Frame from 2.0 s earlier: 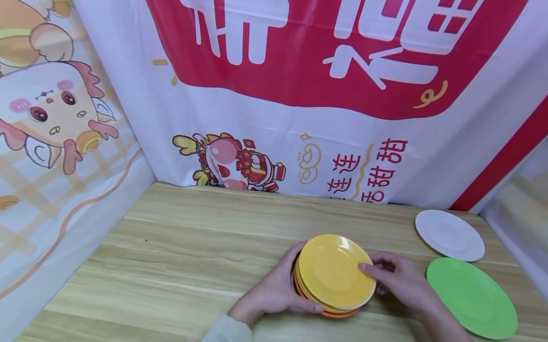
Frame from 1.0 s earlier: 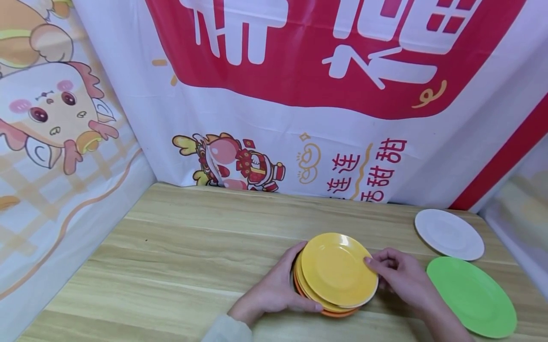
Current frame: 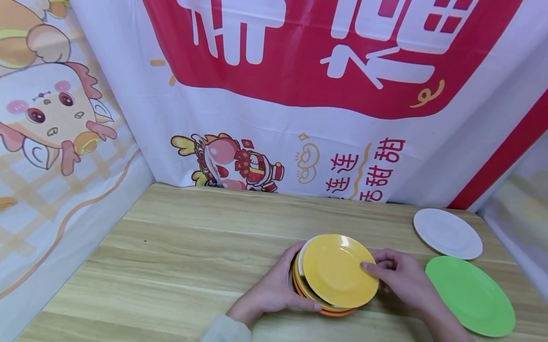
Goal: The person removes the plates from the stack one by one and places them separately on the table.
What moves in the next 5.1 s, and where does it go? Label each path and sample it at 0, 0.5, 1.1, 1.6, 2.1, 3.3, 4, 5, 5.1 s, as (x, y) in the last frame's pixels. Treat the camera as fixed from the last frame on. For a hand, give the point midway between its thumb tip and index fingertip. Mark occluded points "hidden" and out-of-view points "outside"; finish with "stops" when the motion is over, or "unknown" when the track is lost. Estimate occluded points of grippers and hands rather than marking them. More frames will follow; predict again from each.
yellow plate: (341, 271) (349, 269) (351, 268) (352, 267) (352, 266) (352, 262) (358, 241) (381, 219) (383, 220)
right hand: (360, 262) (367, 259) (372, 255) (373, 253) (374, 253) (375, 252) (382, 240) (401, 231) (402, 231)

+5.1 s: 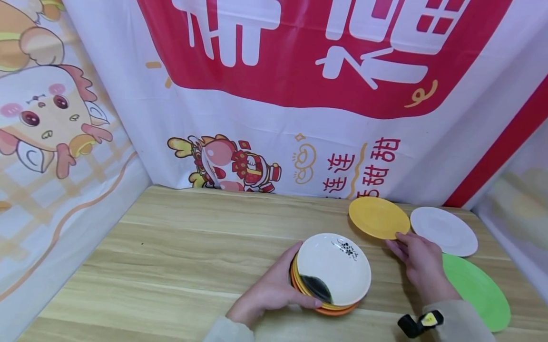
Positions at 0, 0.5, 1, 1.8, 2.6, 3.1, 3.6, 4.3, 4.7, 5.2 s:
right hand: (398, 230) (397, 231) (394, 234) (399, 234) (407, 235) (409, 235) (392, 224) (358, 243) (356, 249) (347, 264)

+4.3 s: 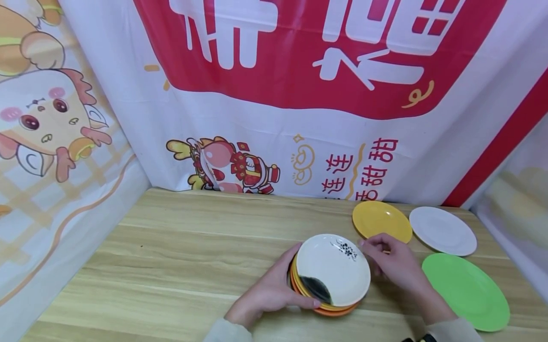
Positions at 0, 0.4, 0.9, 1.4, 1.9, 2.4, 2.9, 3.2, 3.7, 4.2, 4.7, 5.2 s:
white plate with dark floral pattern: (333, 270) (333, 270) (333, 270) (327, 272) (326, 272) (323, 274) (326, 273) (328, 273) (331, 273) (334, 273) (340, 271) (359, 266)
right hand: (357, 243) (355, 249) (346, 265) (341, 266) (340, 265) (338, 268) (343, 263) (346, 264) (350, 261) (352, 258) (357, 256) (378, 249)

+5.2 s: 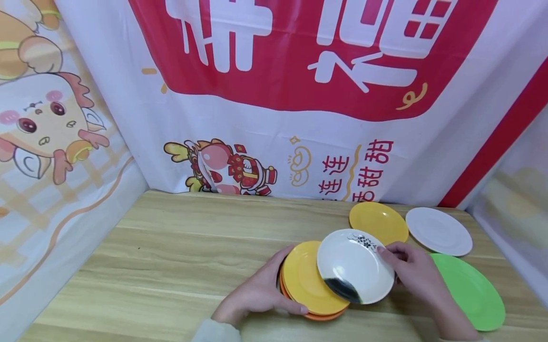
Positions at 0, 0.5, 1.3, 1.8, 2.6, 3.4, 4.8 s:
white plate with dark floral pattern: (355, 266) (381, 267) (397, 271) (391, 279) (387, 280) stops
right hand: (374, 249) (399, 249) (420, 281) (415, 290) (409, 299) (409, 308) (409, 298)

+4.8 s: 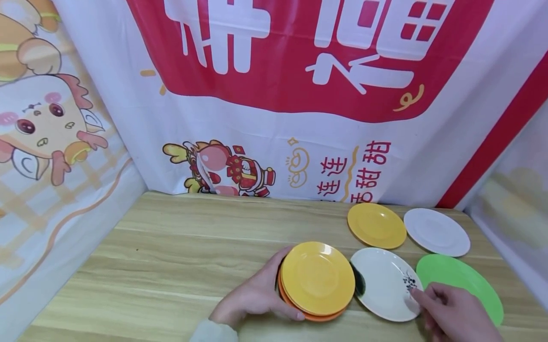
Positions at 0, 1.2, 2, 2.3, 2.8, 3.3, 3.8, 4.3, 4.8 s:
yellow plate: (319, 277) (318, 278) (317, 278) (317, 278) (320, 277) (325, 277) (328, 277) (333, 276) (339, 255)
right hand: (407, 298) (344, 272) (341, 275) (341, 275) (344, 273) (348, 272) (352, 271) (357, 266) (364, 248)

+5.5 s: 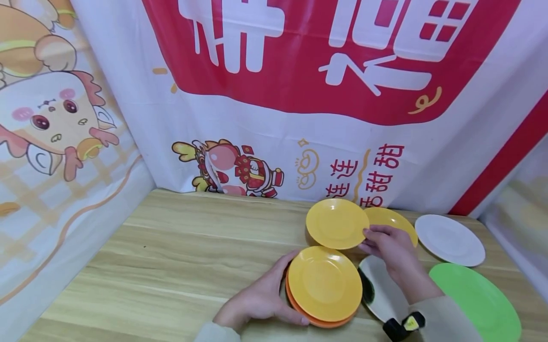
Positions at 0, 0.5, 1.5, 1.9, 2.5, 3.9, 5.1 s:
yellow plate: (337, 223) (334, 222) (329, 228) stops
right hand: (361, 228) (356, 226) (352, 239) (351, 239) (350, 237) (347, 257) (338, 283)

